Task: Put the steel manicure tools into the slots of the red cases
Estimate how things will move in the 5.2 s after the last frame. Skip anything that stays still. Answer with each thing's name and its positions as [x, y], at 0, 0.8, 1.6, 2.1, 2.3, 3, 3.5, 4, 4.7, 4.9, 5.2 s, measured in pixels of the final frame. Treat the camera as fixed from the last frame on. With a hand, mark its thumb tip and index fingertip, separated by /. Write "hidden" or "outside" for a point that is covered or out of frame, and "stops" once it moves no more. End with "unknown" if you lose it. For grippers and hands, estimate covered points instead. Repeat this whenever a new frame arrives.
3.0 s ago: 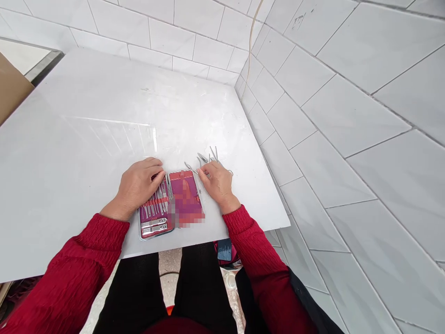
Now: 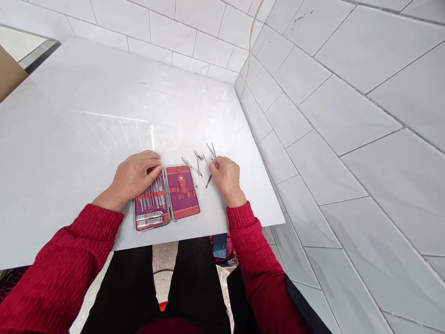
flat steel nail file: [209, 181] hidden [195, 174] [182, 155] [188, 157] [189, 170] [189, 178] stops
right hand: [214, 165]/[211, 169] [218, 186]/[219, 185] [185, 171]/[190, 169] [176, 160]/[180, 163] [182, 160]/[187, 162] [185, 161]/[182, 169] [183, 170]/[190, 165] [182, 171]/[190, 170] [184, 169]/[188, 170] stops

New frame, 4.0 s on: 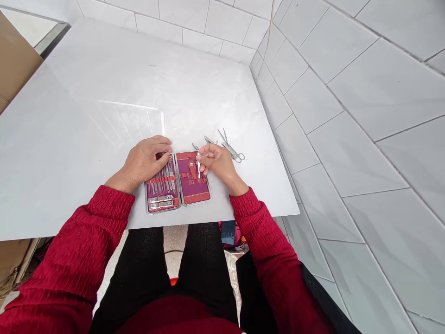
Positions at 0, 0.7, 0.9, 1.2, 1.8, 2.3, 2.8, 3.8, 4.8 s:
flat steel nail file: [199, 167] [199, 168] [199, 168] [198, 166] [198, 170] [197, 171] [198, 171] hidden [200, 182]
right hand: [192, 157]/[200, 156] [194, 155]/[198, 156] [195, 154]/[199, 156] [194, 153]/[198, 155] [197, 158]/[196, 161] [198, 161]/[197, 165] [197, 159]/[196, 162] [193, 164]/[197, 171] [221, 154]/[217, 158]

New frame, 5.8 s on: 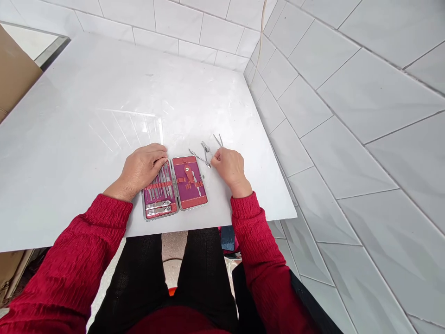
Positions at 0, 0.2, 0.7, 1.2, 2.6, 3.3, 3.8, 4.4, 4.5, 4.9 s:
thin steel pick: hidden hidden hidden [215, 155] [189, 164] hidden hidden hidden hidden hidden
steel cuticle nipper: [203, 159] [203, 159] [203, 159] [203, 159] [203, 159] [197, 157] [197, 150] [198, 159] stops
right hand: [219, 161]/[216, 163] [221, 160]/[217, 164] [218, 158]/[216, 162] [218, 157]/[213, 151] [197, 168]/[190, 176] [206, 158]/[204, 161] [206, 155]/[203, 160] [209, 156]/[208, 161] [208, 157]/[208, 163] [212, 159]/[210, 165]

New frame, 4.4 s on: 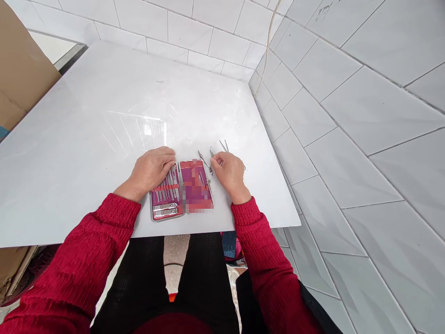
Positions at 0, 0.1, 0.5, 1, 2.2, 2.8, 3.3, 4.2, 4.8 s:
steel tweezers: [225, 147] [225, 147] [225, 147] [225, 147] [222, 143] [209, 150] [202, 166] [204, 178] [205, 181]
right hand: [214, 161]/[213, 166] [213, 161]/[214, 167] [217, 164]/[215, 170] [216, 164]/[215, 169] [228, 149]/[226, 152] [209, 153]/[211, 157] [201, 169]/[203, 167] [198, 166]/[198, 164] [199, 169]/[198, 171]

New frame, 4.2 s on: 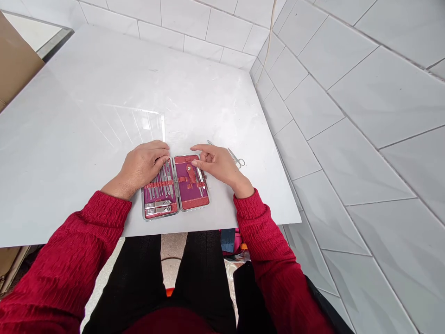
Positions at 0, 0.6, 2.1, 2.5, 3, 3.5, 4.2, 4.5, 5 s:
steel cuticle nipper: hidden hidden [213, 158] [213, 156] [207, 153] [198, 153] [198, 160] [196, 162] [190, 171]
left hand: [167, 154]/[172, 158] [168, 155]/[172, 159] [169, 155]/[172, 159] [168, 155]/[171, 159] [193, 168]/[198, 169] [192, 169]/[195, 173] [191, 169]/[194, 170] [190, 168]/[195, 169] [183, 162]/[186, 161]
right hand: [193, 161]/[193, 159] [194, 164]/[194, 166] [221, 154]/[219, 157] [222, 150]/[217, 143] [213, 149]/[208, 135] [203, 146]/[199, 134] [198, 154]/[190, 145] [197, 158]/[190, 152] [198, 158]/[191, 160]

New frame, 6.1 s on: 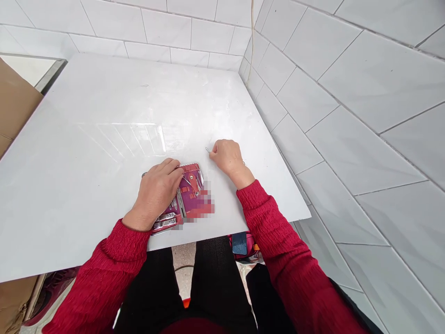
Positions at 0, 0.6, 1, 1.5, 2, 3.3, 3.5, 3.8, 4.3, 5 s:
small steel slanted clipper: [209, 151] [208, 155] [203, 156] [192, 163] hidden hidden hidden hidden hidden hidden
large steel nail clipper: hidden hidden hidden hidden hidden [233, 161] [229, 159] [226, 159] [224, 159] [183, 211]
left hand: [181, 174]/[184, 178] [181, 174]/[184, 178] [181, 174]/[182, 178] [180, 174]/[182, 178] [179, 175]/[184, 176] [167, 167]/[173, 171] [165, 170]/[169, 174] [167, 172]/[170, 177] stops
right hand: [215, 153]/[214, 157] [214, 157]/[212, 159] [211, 158]/[209, 159] [198, 162]/[198, 169] [194, 168]/[193, 169] [243, 163]/[239, 165] [235, 161]/[234, 162] [235, 161]/[231, 163] [229, 166]/[228, 167] [197, 214]/[197, 210]

